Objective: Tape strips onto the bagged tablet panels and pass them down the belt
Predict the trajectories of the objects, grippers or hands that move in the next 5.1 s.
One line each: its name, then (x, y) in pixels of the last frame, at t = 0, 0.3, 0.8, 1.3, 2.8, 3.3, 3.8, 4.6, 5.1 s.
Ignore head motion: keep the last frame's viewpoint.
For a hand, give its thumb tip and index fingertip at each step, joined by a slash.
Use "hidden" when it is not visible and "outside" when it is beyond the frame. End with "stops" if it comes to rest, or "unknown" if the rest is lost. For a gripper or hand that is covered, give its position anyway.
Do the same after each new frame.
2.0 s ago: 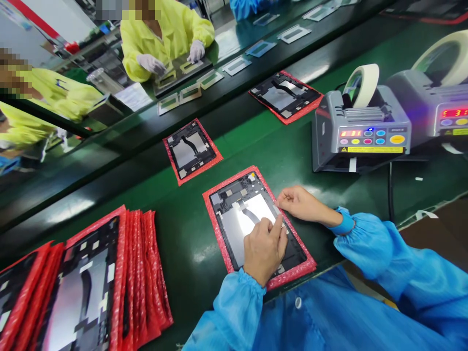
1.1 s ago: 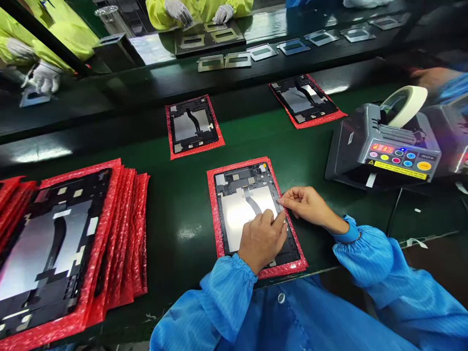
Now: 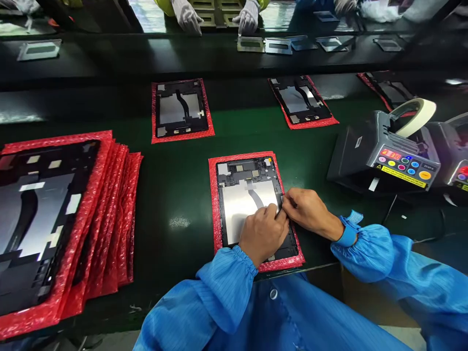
tablet panel on red bubble bag: (181, 109) (181, 109) (181, 109) (181, 109) (158, 85) (193, 103) (238, 127) (256, 221) (256, 221)
small strip of white tape: (374, 184) (374, 184) (374, 184) (374, 184) (374, 184) (374, 184) (374, 184) (374, 185) (281, 204)
left hand: (287, 221)/(282, 217) (287, 222)/(286, 208) (287, 223)/(282, 218) (287, 221)/(286, 209) (169, 97)/(162, 102) unknown

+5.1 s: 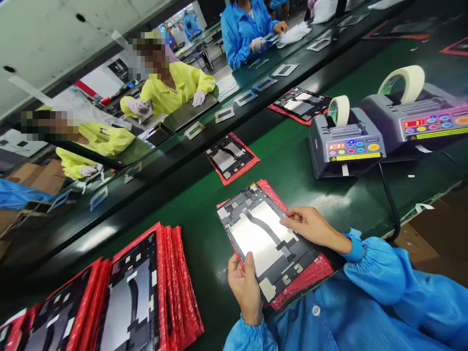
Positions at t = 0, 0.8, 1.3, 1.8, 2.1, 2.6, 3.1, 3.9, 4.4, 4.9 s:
tablet panel on red bubble bag: (269, 241) (270, 241) (274, 238) (277, 235) stops
small strip of white tape: (345, 170) (345, 170) (346, 170) (290, 200) (259, 211) (259, 207) hidden hidden hidden hidden
small strip of white tape: hidden hidden hidden (348, 168) (348, 168) (348, 168) (348, 168) (311, 194) (292, 206) (292, 207)
left hand: (249, 254)/(243, 250) (238, 256)/(237, 252) (255, 245)/(240, 235) (281, 236)/(273, 221) (273, 229)/(265, 216) (275, 230)/(267, 215) (269, 229)/(270, 211) (281, 230)/(282, 217) (291, 227)/(292, 217) (290, 227)/(292, 216)
right hand: (282, 221)/(288, 225) (289, 230)/(290, 228) (353, 172)/(346, 177) (292, 201)/(296, 202) (261, 212)/(268, 211) (265, 208)/(270, 206) (364, 164)/(367, 170) (314, 195)/(319, 202) (293, 207)/(298, 211) (294, 208)/(299, 212)

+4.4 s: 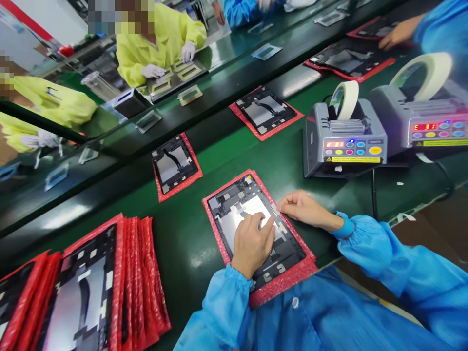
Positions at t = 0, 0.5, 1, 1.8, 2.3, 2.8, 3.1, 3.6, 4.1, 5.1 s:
tablet panel on red bubble bag: (175, 165) (175, 165) (175, 165) (175, 165) (157, 163) (147, 162) (162, 161) (245, 243) (251, 242) (255, 238)
left hand: (272, 229)/(274, 218) (272, 230)/(275, 218) (275, 229)/(278, 215) (279, 213)/(270, 217) unknown
right hand: (277, 209)/(281, 213) (278, 210)/(283, 215) (275, 207)/(279, 210) (277, 198)/(280, 205) (276, 200)/(274, 205) (275, 199)/(274, 203) (279, 199)/(278, 200) (337, 183)/(335, 180) (340, 173)/(336, 175) (344, 181)/(343, 182)

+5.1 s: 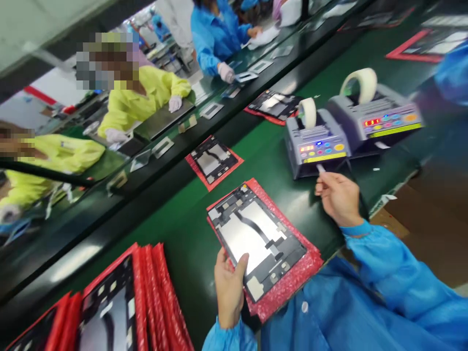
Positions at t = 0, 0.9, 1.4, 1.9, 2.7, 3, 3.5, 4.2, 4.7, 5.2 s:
small strip of white tape: (320, 170) (236, 219) (237, 215) hidden hidden hidden hidden hidden hidden hidden
small strip of white tape: hidden (318, 172) (318, 172) (314, 178) (307, 187) (272, 208) (270, 211) stops
left hand: (245, 256)/(229, 241) (257, 238)/(247, 222) (257, 238)/(249, 222) (255, 236)/(253, 219) (254, 236)/(250, 217) (275, 236)/(275, 225) (277, 234)/(277, 224) (277, 228)/(276, 218) stops
right hand: (321, 177)/(321, 178) (242, 222)/(245, 221) (244, 220)/(248, 221) (307, 175)/(309, 177) (308, 186)/(312, 192) (273, 207)/(278, 213) (269, 213)/(273, 218) (273, 215)/(270, 216) (266, 211)/(275, 213) (268, 210)/(273, 212)

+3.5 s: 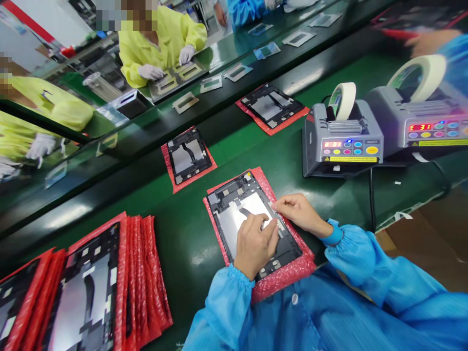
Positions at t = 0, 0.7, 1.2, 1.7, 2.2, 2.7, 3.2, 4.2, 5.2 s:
left hand: (275, 231)/(278, 220) (277, 225)/(277, 214) (277, 225)/(277, 214) (277, 224)/(278, 214) (276, 225)/(277, 214) (277, 225)/(277, 214) (277, 225)/(278, 214) (274, 207)/(271, 219) (237, 230)/(232, 220)
right hand: (272, 208)/(275, 213) (275, 210)/(272, 210) (269, 205)/(277, 208) (271, 204)/(276, 206) (271, 205)/(275, 207) (269, 202)/(276, 205) (267, 204)/(275, 205) (272, 199)/(277, 202) (274, 215)/(272, 195)

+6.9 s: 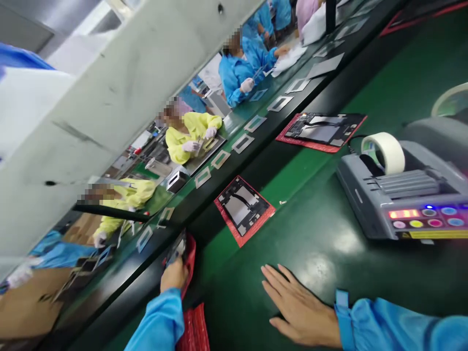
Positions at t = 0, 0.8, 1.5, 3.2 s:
tablet panel on red bubble bag: (180, 257) (318, 320) (320, 315) (320, 315)
tablet panel on red bubble bag: (244, 209) (244, 209) (244, 209) (230, 244)
left hand: (188, 263)/(185, 251) outside outside/(327, 348) (219, 238)/(215, 247)
right hand: (278, 321)/(262, 285) (452, 260)/(438, 249) (444, 243)/(442, 246) (452, 254)/(430, 260)

